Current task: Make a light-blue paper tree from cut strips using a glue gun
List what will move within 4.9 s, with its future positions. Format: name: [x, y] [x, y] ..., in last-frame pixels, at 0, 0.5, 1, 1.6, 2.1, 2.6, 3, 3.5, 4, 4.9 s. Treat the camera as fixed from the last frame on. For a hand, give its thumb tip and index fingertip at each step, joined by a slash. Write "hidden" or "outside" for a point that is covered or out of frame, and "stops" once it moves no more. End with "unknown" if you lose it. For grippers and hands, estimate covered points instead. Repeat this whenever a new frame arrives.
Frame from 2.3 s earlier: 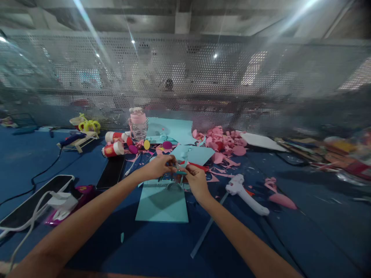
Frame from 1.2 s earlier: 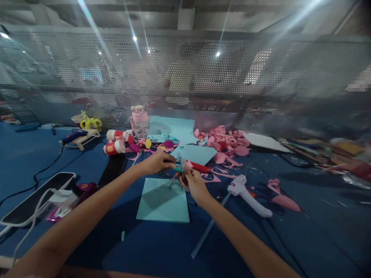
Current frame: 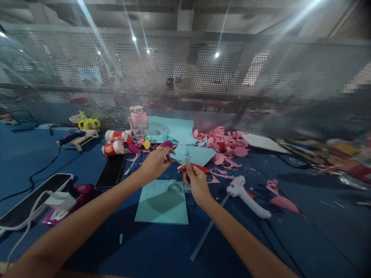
light-blue paper tree with strips: [187, 158] [184, 161] [182, 163] [178, 162] [174, 159] [178, 161] [185, 167] [182, 165] [181, 166] [175, 164]
left hand: [172, 161]/[175, 153] [176, 168]/[181, 155] [183, 169]/[181, 157] [178, 163]/[179, 148] [174, 163]/[175, 139] [180, 166]/[179, 144] [188, 172]/[182, 160] [187, 168]/[184, 167] [187, 170]/[185, 168] [177, 167]/[173, 163]
right hand: [187, 162]/[182, 171] [185, 164]/[181, 173] [179, 167]/[181, 178] [177, 171]/[180, 167] [178, 172]/[183, 156] [187, 165]/[186, 164] [188, 164]/[188, 168] [186, 167]/[183, 166] stops

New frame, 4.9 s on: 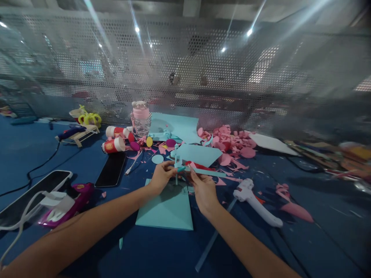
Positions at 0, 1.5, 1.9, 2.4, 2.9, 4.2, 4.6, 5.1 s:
light-blue paper tree with strips: [179, 165] [182, 168] [186, 173] stops
left hand: [182, 169]/[177, 164] [187, 177]/[180, 174] [191, 183]/[184, 182] [190, 182]/[186, 178] [189, 182]/[185, 177] [189, 182]/[188, 177] [189, 182]/[186, 178] [188, 180]/[184, 176]
right hand: [190, 169]/[189, 166] [193, 168]/[197, 154] [185, 168]/[188, 162] [187, 175]/[188, 162] [184, 173]/[187, 165] [186, 171]/[190, 164] stops

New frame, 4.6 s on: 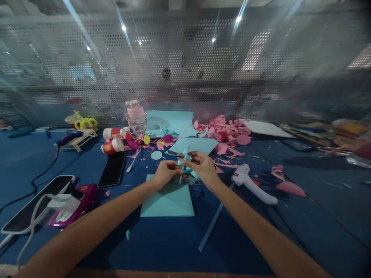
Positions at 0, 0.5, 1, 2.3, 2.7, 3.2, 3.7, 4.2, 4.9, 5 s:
light-blue paper tree with strips: [185, 162] [184, 162] [182, 160] [178, 156] [177, 156] [173, 149] [177, 151] stops
left hand: [187, 172]/[184, 169] [186, 170]/[182, 167] [184, 167]/[180, 165] [180, 162]/[172, 149] [179, 162]/[171, 146] [173, 156]/[166, 143] [173, 158]/[170, 144] [175, 159]/[172, 151] stops
right hand: [183, 162]/[186, 156] [184, 160]/[187, 153] [188, 157]/[187, 152] [195, 151]/[197, 148] [184, 154]/[184, 154] [193, 157]/[196, 139] [209, 153]/[207, 147] [185, 157]/[187, 167] [188, 145]/[186, 147] [187, 147]/[185, 149]

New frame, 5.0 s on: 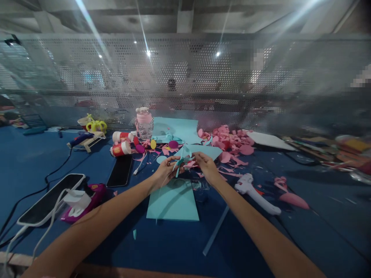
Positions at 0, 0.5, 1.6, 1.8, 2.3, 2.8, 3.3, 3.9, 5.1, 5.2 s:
light-blue paper tree with strips: [182, 159] [188, 163] [187, 164] [187, 165] [185, 161] [184, 158] [182, 158] [183, 159] [186, 157] [186, 156]
left hand: [181, 164]/[179, 158] [186, 171]/[181, 164] [190, 169]/[184, 164] [190, 169]/[184, 163] [186, 160]/[182, 161] [179, 153]/[178, 162] [180, 153]/[176, 158] [180, 154]/[182, 151] [185, 156]/[186, 154] [188, 156]/[188, 154]
right hand: [194, 154]/[191, 155] [185, 163]/[190, 164] [188, 160]/[192, 159] [189, 158]/[192, 157] [180, 172]/[183, 174] [181, 169]/[182, 174] [180, 172]/[179, 177] [179, 172]/[181, 177] stops

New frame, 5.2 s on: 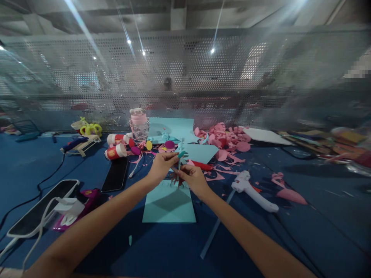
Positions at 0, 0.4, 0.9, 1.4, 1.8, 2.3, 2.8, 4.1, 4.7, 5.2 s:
light-blue paper tree with strips: [181, 157] [180, 159] [180, 157] [178, 157] [179, 159] [180, 160] [181, 160] [174, 153] [162, 152] [177, 169]
left hand: [182, 156]/[183, 155] [183, 162]/[181, 153] [181, 160]/[177, 151] [179, 159]/[172, 148] [178, 160]/[173, 149] [180, 162]/[178, 155] [181, 162]/[178, 158] [171, 160]/[171, 142] [164, 152]/[160, 146] [180, 174]/[173, 158]
right hand: [175, 171]/[177, 175] [174, 172]/[176, 174] [174, 171]/[175, 173] [176, 169]/[187, 163] [175, 169]/[180, 174] [175, 170]/[178, 179] [175, 170]/[179, 179] [187, 155]/[185, 151] [199, 163]/[204, 153] [236, 188]/[252, 185]

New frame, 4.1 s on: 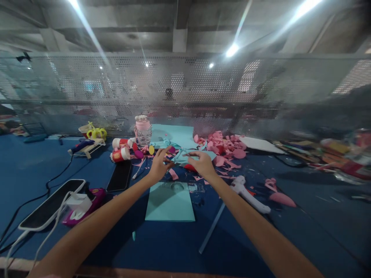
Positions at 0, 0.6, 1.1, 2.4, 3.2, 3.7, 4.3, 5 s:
light-blue paper tree with strips: [175, 157] [164, 156] [178, 172] [177, 177] stops
white hot glue gun: [248, 195] [248, 195] [242, 189] hidden [198, 178] stops
left hand: [173, 163]/[173, 147] [166, 156]/[162, 151] [181, 176]/[174, 162] [179, 182]/[167, 164] stops
right hand: [188, 158]/[186, 156] [198, 167]/[203, 158] [232, 191]/[246, 189] unknown

